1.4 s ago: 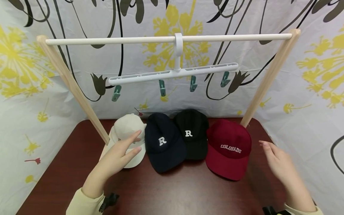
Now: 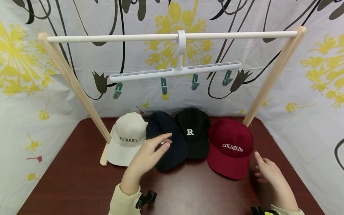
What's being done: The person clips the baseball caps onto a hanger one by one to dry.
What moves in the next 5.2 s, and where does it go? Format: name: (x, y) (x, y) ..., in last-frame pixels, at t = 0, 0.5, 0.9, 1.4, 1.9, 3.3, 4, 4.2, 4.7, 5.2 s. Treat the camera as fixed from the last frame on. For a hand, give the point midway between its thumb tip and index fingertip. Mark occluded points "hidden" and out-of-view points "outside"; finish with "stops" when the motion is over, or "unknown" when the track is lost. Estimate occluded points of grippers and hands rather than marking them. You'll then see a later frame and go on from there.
left hand: (174, 139) (187, 141) (196, 144) (209, 152) (217, 157) (219, 160) stops
right hand: (262, 156) (261, 156) (259, 156) (258, 157) (257, 157) (252, 159) (250, 160) stops

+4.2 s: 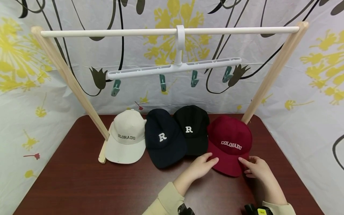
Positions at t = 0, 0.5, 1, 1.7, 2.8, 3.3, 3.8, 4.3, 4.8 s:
left hand: (218, 156) (219, 157) (218, 157) (217, 157) (214, 160) (212, 159) (209, 157) (207, 155) (205, 153)
right hand: (248, 158) (247, 159) (248, 159) (252, 159) (247, 158) (246, 158) (245, 154) (244, 152) (243, 151)

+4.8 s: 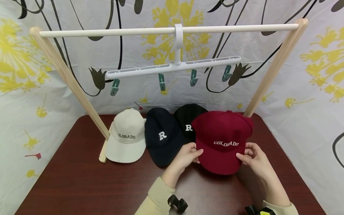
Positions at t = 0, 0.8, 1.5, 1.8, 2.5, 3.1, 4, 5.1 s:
red COLORADO baseball cap: (223, 142) (219, 141) (208, 140) (202, 139) (190, 139) (178, 139) (167, 137) (158, 135)
left hand: (205, 152) (201, 151) (191, 152) (186, 151) (174, 152) (164, 153) (155, 151) (146, 147)
right hand: (243, 149) (240, 149) (229, 149) (224, 147) (213, 146) (201, 146) (190, 144) (182, 140)

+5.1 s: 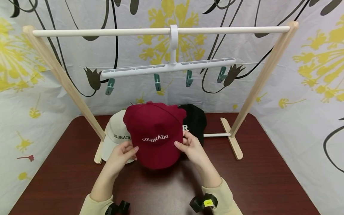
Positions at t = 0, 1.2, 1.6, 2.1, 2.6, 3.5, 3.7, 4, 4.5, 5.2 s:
left hand: (142, 148) (135, 141) (132, 136) (128, 131) (120, 123) (110, 100) (110, 97) (111, 90) (116, 85) (118, 83)

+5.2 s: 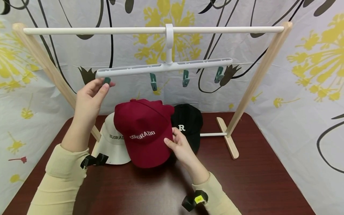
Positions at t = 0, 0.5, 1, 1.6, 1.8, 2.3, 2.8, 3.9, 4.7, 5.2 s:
red COLORADO baseball cap: (144, 133) (142, 133) (141, 134) (140, 133) (140, 131) (143, 128) (143, 126) (143, 124) (143, 127) (143, 127)
left hand: (113, 83) (115, 86) (117, 88) (116, 87) (117, 88) (117, 88) (117, 88) (118, 90) (124, 92) (125, 93)
right hand: (167, 137) (166, 138) (165, 138) (163, 137) (163, 135) (165, 132) (165, 131) (162, 132) (161, 137) (162, 139)

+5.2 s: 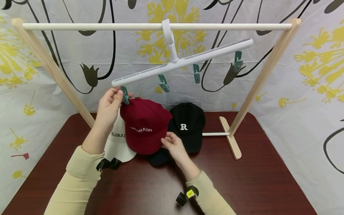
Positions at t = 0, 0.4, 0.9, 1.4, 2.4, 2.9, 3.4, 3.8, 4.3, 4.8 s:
left hand: (127, 91) (129, 91) (131, 91) (130, 92) (119, 102) (115, 107) (120, 117) (136, 127) (155, 134) (163, 135)
right hand: (164, 137) (168, 135) (174, 133) (178, 134) (190, 132) (197, 133) (203, 135) (208, 138) (210, 140) (209, 141)

